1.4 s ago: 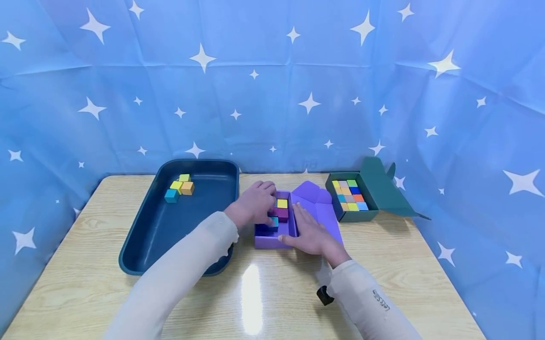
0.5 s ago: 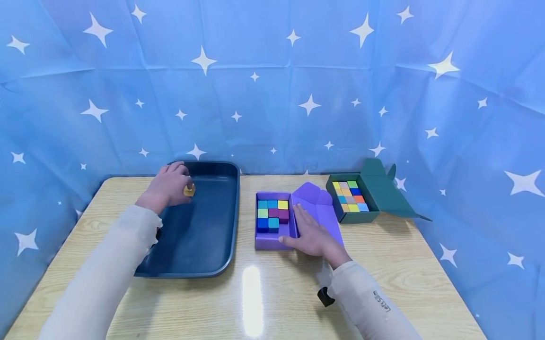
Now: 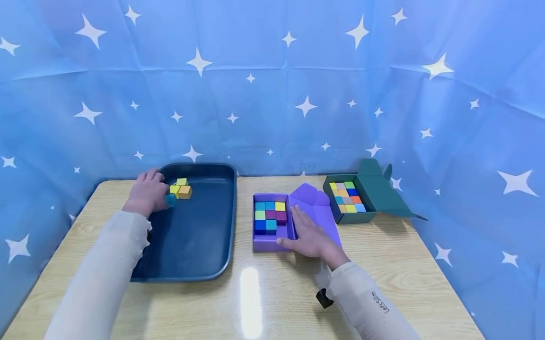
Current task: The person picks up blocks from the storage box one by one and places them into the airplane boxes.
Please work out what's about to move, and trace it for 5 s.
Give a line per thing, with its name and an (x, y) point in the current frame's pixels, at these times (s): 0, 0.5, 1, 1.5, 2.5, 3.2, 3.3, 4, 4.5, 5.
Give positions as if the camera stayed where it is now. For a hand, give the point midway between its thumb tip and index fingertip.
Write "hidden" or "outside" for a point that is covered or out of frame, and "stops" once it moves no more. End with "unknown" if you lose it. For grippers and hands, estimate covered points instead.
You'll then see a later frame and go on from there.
teal block: (171, 200) (171, 200) (170, 205) (174, 200) (237, 194) (278, 216) (279, 217) (281, 222) stops
left hand: (174, 197) (172, 198) (173, 201) (175, 201) (241, 194) (282, 218) (283, 219) (290, 217) (290, 215) (259, 197)

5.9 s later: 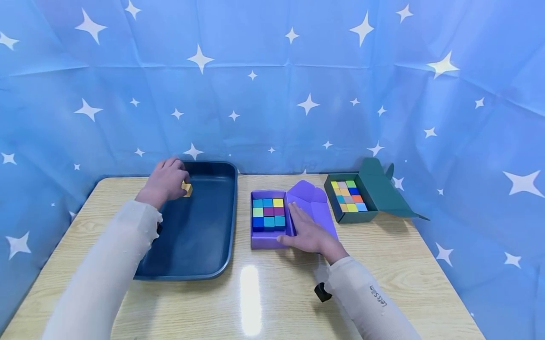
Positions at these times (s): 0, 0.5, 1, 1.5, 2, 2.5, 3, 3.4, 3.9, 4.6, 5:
orange block: (187, 190) (187, 190) (186, 194) (187, 197) (195, 191) (231, 197) (259, 220) (261, 227) (261, 229) stops
left hand: (193, 187) (191, 188) (190, 189) (189, 194) (199, 193) (237, 198) (265, 222) (268, 229) (268, 225) (267, 224) (239, 203)

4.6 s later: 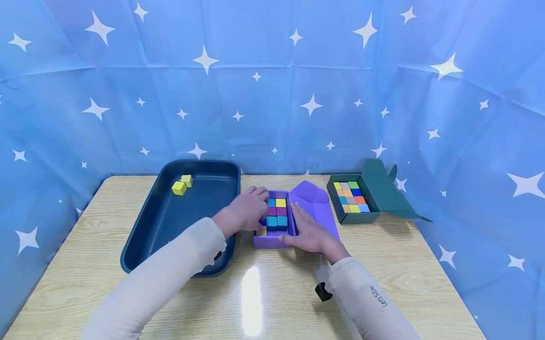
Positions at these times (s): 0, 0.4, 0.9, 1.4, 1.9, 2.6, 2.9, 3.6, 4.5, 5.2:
yellow block: (179, 188) (179, 188) (180, 188) (181, 189) (183, 189) (182, 195) (191, 186) (239, 197) (273, 224) (273, 228)
left hand: (269, 223) (242, 203) (203, 193) (183, 186) (184, 189) (182, 193) (192, 186) (244, 199) (280, 225) (277, 229)

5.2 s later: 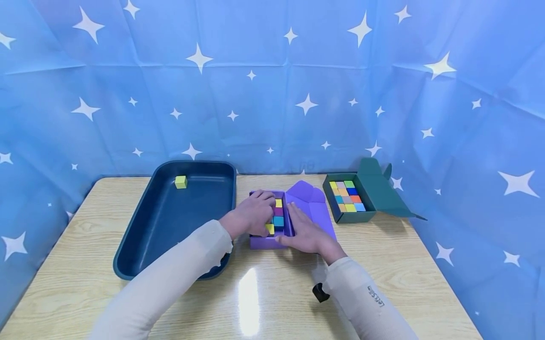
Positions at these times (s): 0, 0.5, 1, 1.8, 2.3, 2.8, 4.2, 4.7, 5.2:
pale yellow-green block: (181, 181) (181, 181) (181, 181) (181, 181) (183, 182) (184, 185) (212, 191) (257, 201) (278, 222)
left hand: (274, 230) (275, 229) (251, 200) (184, 187) (185, 186) (185, 184) (216, 191) (262, 201) (283, 223)

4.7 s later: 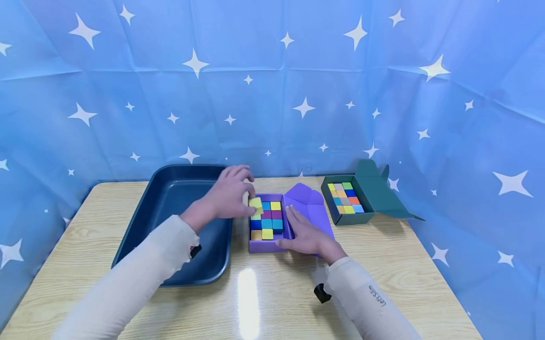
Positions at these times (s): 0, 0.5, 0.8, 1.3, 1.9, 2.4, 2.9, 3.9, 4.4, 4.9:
pale yellow-green block: (255, 205) (277, 225) (280, 230) (280, 232) (277, 233) (277, 233) (277, 233) hidden hidden hidden
purple cardboard box: (284, 222) (284, 222) (284, 222) (284, 222) (284, 222) (284, 222) (285, 223) (285, 228) (285, 238) hidden
left hand: (260, 205) (282, 226) (284, 234) (283, 232) (277, 230) (226, 205) (157, 209) unknown
right hand: (288, 224) (289, 223) (289, 223) (289, 224) (289, 224) (289, 224) (277, 220) (248, 226) (247, 234) unknown

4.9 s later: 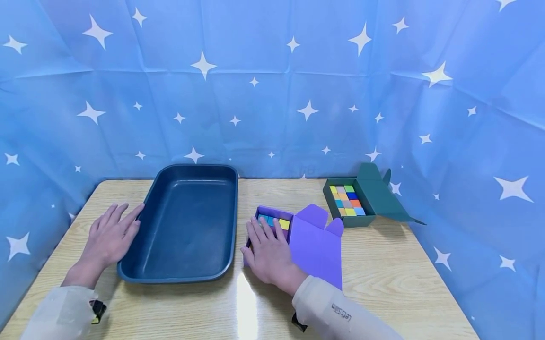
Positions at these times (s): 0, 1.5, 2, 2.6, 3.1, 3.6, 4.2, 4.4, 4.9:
orange block: hidden (300, 252) hidden hidden (321, 257) hidden hidden hidden hidden
purple cardboard box: hidden (339, 248) hidden hidden (359, 252) (359, 246) (367, 249) (372, 250) (381, 246)

